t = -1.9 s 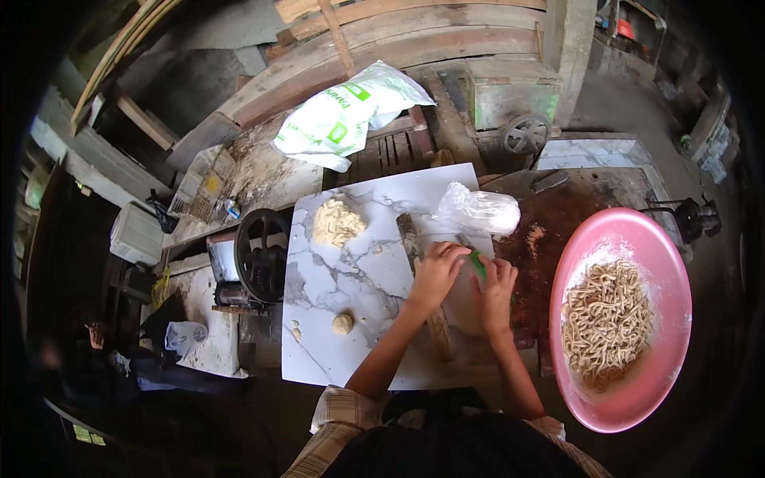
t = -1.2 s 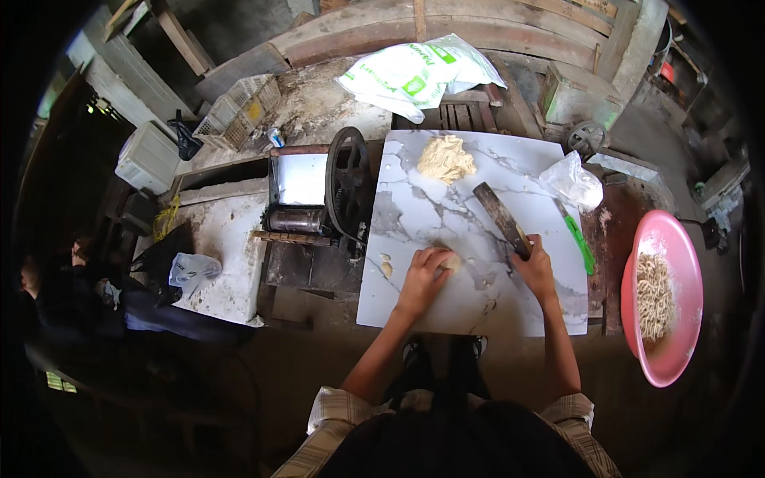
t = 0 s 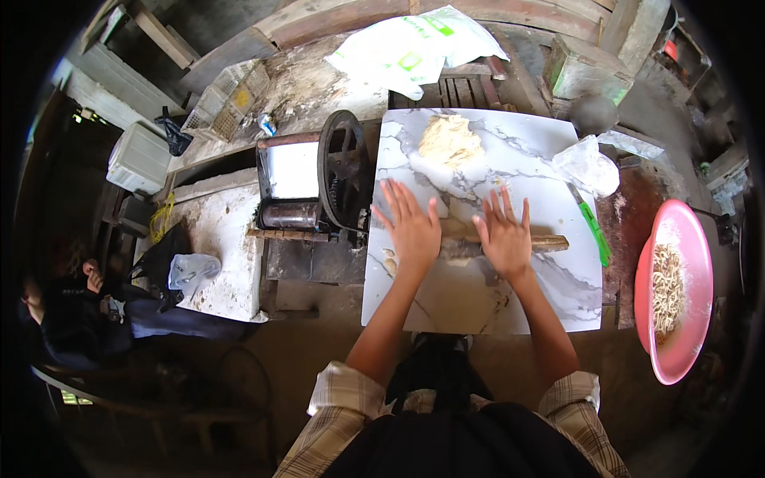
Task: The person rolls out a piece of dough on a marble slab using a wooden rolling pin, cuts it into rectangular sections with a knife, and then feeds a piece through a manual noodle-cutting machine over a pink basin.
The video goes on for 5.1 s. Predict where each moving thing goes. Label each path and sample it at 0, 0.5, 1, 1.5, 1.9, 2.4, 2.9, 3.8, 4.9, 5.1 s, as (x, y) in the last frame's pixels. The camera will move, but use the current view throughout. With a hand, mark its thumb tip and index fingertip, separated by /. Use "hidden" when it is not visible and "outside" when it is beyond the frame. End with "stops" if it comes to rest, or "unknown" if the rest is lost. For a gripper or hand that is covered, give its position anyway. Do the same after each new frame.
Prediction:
wooden rolling pin: (484, 245) (479, 251) (479, 256) (482, 266) (480, 247) (473, 231) (475, 236) (477, 261) (483, 257) (486, 258)
left hand: (433, 200)/(398, 182) (435, 216)/(400, 196) (436, 230)/(402, 208) (435, 245)/(398, 222) (436, 210)/(398, 191) (428, 189)/(392, 170) (438, 193)/(405, 171) (445, 236)/(417, 209) (454, 237)/(453, 230) (457, 235)/(455, 229)
right hand: (477, 219)/(489, 201) (475, 227)/(484, 210) (472, 242)/(482, 221) (468, 254)/(483, 229) (470, 226)/(483, 206) (462, 196)/(479, 176) (470, 204)/(483, 183) (470, 243)/(480, 220) (471, 268)/(472, 237) (472, 268)/(473, 243)

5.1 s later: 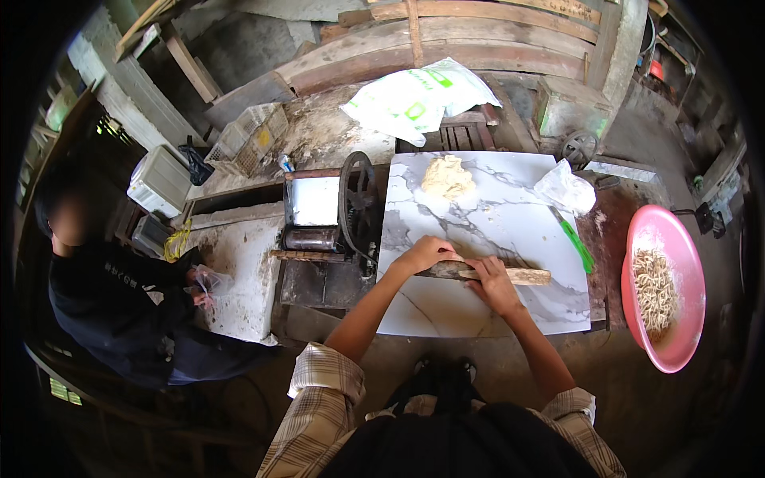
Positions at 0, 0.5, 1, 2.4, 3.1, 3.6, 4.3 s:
wooden rolling pin: (480, 272) (485, 277) (500, 289) (488, 270) (485, 259) (485, 264) (482, 258)
small round piece of dough: (454, 256) (462, 259) (464, 268) (462, 277) stops
left hand: (455, 257)/(454, 254) (461, 263)/(454, 259) (466, 268)/(463, 261) (443, 239)/(414, 224) (431, 220)/(400, 209) (432, 225)/(403, 214) (436, 221)/(405, 207)
right hand: (469, 285)/(469, 261) (480, 289)/(476, 274) (494, 303)/(489, 290) (475, 246)/(489, 224) (465, 228)/(483, 207) (465, 234)/(481, 211) (462, 229)/(479, 206)

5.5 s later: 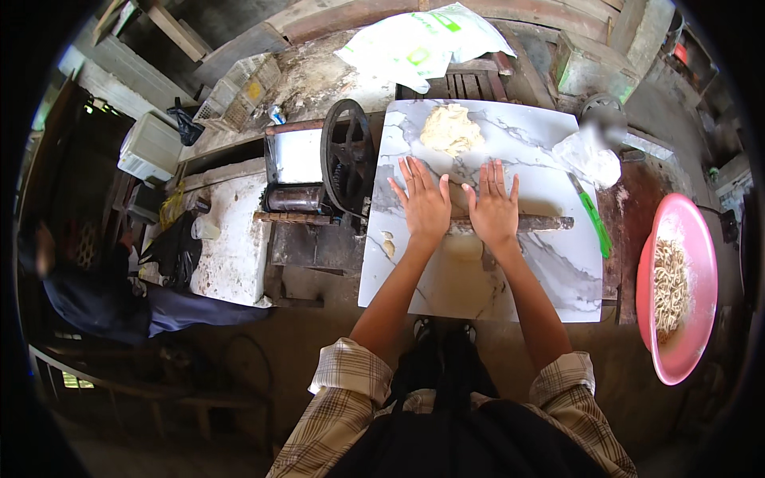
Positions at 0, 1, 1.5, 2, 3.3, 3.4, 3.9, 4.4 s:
wooden rolling pin: (490, 225) (502, 256) (503, 255) (502, 252) (499, 248) (500, 243) (478, 230) (478, 230)
left hand: (445, 183)/(414, 163) (452, 198)/(434, 176) (453, 209)/(430, 182) (455, 219)/(426, 193) (456, 231)/(441, 206) (450, 232)/(444, 212) (429, 209)/(407, 196) (435, 210)/(400, 190)
right hand: (468, 192)/(487, 170) (491, 224)/(508, 209) (489, 226)/(506, 199) (487, 229)/(508, 201) (495, 236)/(505, 224) (496, 225)/(505, 228) (470, 209)/(477, 193) (464, 206)/(478, 175)

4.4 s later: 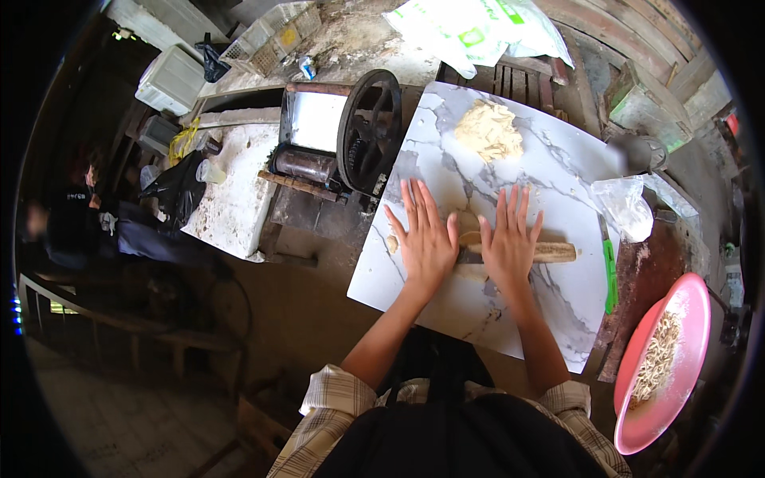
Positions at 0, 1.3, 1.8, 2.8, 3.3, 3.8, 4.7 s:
wooden rolling pin: (490, 247) (494, 237) (494, 252) (487, 270) (477, 288) (484, 270) (498, 246)
left hand: (450, 214)/(417, 183) (470, 183)/(443, 151) (470, 212)/(461, 176) (456, 248)/(453, 213) (448, 275)/(444, 237) (461, 240)/(455, 201) (480, 191)/(470, 155)
right hand: (482, 216)/(506, 187) (496, 191)/(528, 176) (507, 225)/(526, 213) (494, 255)/(509, 237) (482, 282)/(500, 262) (490, 247)/(513, 231) (508, 199)/(539, 188)

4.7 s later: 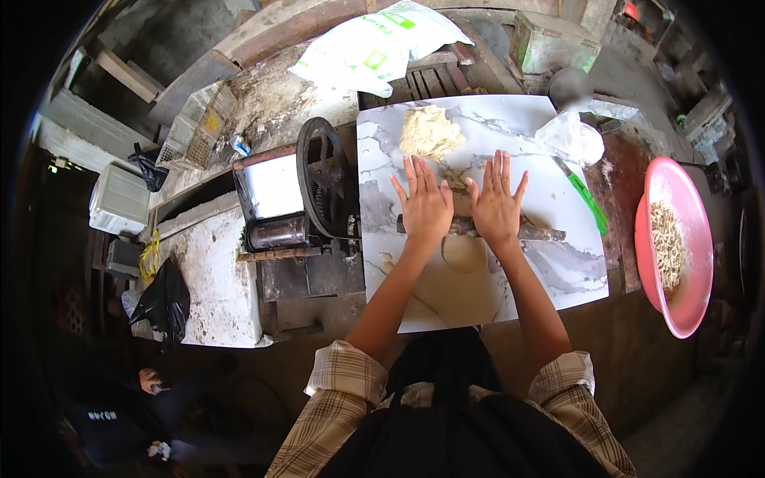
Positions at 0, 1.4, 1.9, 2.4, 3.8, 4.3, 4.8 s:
wooden rolling pin: (480, 228) (465, 232) (471, 241) (475, 254) (479, 255) (478, 239) (478, 242)
left hand: (444, 189)/(422, 163) (413, 203)/(384, 191) (429, 216)/(394, 192) (437, 242)/(413, 214) (450, 263)/(446, 241) (442, 199)/(422, 173) (443, 211)/(420, 180)
right hand: (470, 184)/(492, 162) (450, 196)/(457, 179) (451, 211)/(467, 174) (465, 240)/(479, 208) (489, 266)/(491, 244) (478, 202)/(496, 181) (476, 211)/(495, 186)

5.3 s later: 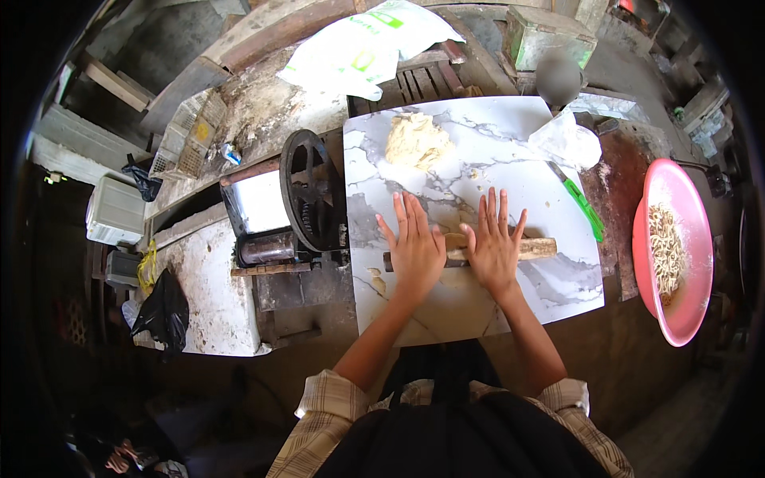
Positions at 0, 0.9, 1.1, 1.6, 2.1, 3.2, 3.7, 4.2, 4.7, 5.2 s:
wooden rolling pin: (471, 255) (471, 256) (473, 280) (472, 274) (471, 268) (542, 187) (535, 190) stops
green-handled knife: (580, 198) (580, 198) (580, 198) (580, 198) (580, 198) (580, 198) (568, 187) (569, 206) (496, 244) (482, 243)
left hand: (434, 225)/(410, 196) (434, 231)/(405, 202) (438, 274)/(413, 244) (437, 261)/(418, 231) (440, 247)/(422, 218) (531, 184)/(536, 174) (546, 177)/(547, 157) (536, 196)/(533, 185) (435, 272)/(430, 254) (442, 280)/(436, 252)
right hand: (465, 221)/(486, 193) (468, 226)/(488, 200) (473, 267)/(488, 239) (473, 257)/(483, 230) (473, 242)/(482, 217) (529, 201)/(540, 187) (552, 191)/(561, 179) (553, 215)/(549, 196) (492, 248)/(458, 235) (478, 246)/(444, 237)

